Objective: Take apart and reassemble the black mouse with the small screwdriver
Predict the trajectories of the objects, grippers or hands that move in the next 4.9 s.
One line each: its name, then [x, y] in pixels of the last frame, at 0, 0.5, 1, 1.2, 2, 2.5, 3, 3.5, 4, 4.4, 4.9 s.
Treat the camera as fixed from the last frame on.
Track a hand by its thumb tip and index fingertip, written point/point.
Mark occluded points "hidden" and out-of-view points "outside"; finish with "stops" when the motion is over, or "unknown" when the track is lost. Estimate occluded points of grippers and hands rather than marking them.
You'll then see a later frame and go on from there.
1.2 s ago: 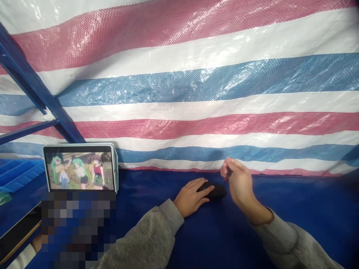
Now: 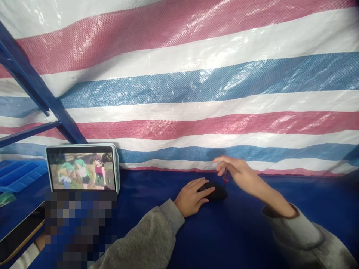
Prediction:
small screwdriver: [227, 175] [229, 179] [227, 178] [226, 181] [226, 179] [226, 180] [226, 180] [226, 180] [225, 179] [228, 168] [232, 173]
right hand: [225, 166]/[213, 164] [229, 165]/[227, 168] [220, 171]/[217, 162] [223, 170]/[218, 161] [222, 167]/[219, 162] [224, 169]/[220, 166] [225, 168]/[226, 173] [218, 168]/[219, 170] [221, 166]/[216, 155] [219, 160]/[215, 162] [231, 160]/[225, 158]

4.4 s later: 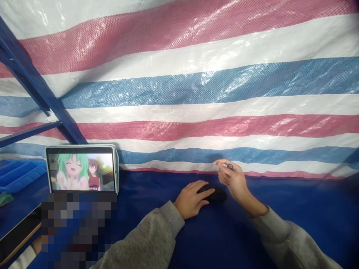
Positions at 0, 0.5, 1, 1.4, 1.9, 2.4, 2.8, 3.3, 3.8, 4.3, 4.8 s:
small screwdriver: [229, 170] [233, 175] [233, 179] [230, 180] [232, 177] [229, 181] [228, 183] [232, 178] [231, 181] [228, 181] [229, 179]
right hand: [220, 162]/[216, 164] [232, 162]/[226, 160] [240, 168]/[227, 172] [232, 164]/[229, 177] [230, 160]/[233, 173] [233, 169]/[231, 180] [228, 173]/[224, 178] [226, 165]/[232, 173] [228, 166]/[235, 180] [223, 164]/[230, 180] [232, 162]/[226, 166]

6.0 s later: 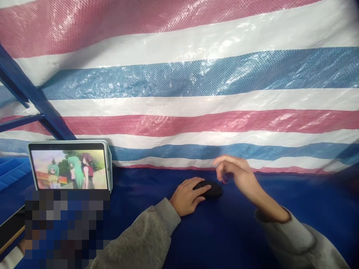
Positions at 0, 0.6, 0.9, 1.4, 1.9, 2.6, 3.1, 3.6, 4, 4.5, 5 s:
right hand: [223, 168]/[214, 167] [212, 168]/[214, 175] [212, 167]/[217, 177] [213, 172]/[211, 164] [218, 172]/[211, 166] [216, 169]/[218, 168] [219, 166]/[217, 168] [222, 167]/[219, 167] [220, 166]/[219, 168] [226, 170]/[217, 165] [226, 170]/[213, 165]

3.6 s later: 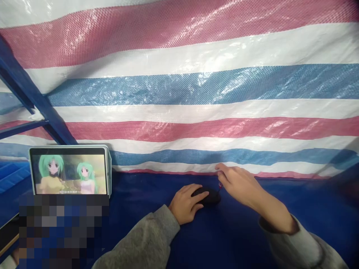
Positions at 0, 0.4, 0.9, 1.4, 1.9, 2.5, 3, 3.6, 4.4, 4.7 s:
right hand: [220, 172]/[217, 172] [217, 171]/[216, 173] [223, 175]/[215, 170] [223, 175]/[211, 170] [219, 173]/[217, 173] [220, 175]/[215, 172] [218, 173]/[220, 176] [219, 175]/[214, 171] [216, 174]/[217, 175] [212, 176]/[216, 177]

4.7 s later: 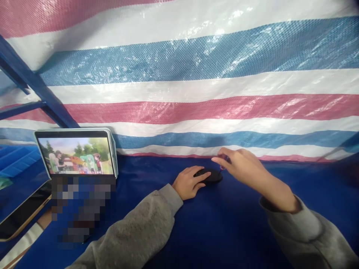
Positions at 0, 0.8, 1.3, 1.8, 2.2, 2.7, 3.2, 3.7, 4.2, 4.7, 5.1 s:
black computer mouse: [209, 176] [208, 176] [208, 176] [208, 176] [208, 175] [200, 171] stops
small screwdriver: [223, 164] [226, 161] [224, 160] [222, 159] [231, 156] [220, 180] [214, 190] stops
left hand: [205, 184]/[211, 174] [205, 184]/[211, 174] [205, 184]/[211, 174] [205, 184]/[211, 174] [202, 185]/[211, 171] [196, 169]/[198, 165] [190, 170]/[195, 166] [192, 170]/[195, 168] stops
right hand: [215, 158]/[219, 158] [221, 156]/[217, 155] [220, 157]/[217, 154] [221, 159]/[213, 151] [223, 155]/[218, 143] [216, 167]/[215, 163] [215, 170]/[211, 164] [207, 176]/[203, 167] stops

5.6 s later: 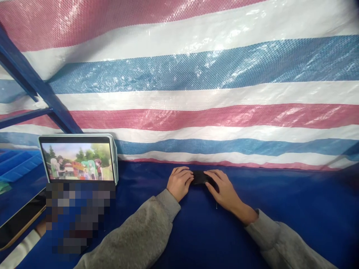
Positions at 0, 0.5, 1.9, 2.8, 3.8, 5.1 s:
small screwdriver: [216, 200] [216, 200] [216, 200] [216, 200] [216, 200] [214, 160]
left hand: [192, 177]/[195, 178] [193, 177]/[195, 178] [192, 176]/[195, 176] [194, 178]/[197, 175] [194, 175]/[195, 168] [203, 188]/[205, 175]
right hand: [208, 182]/[204, 173] [208, 182]/[204, 173] [208, 182]/[204, 173] [208, 182]/[204, 173] [208, 181]/[207, 169] [213, 156]/[211, 151]

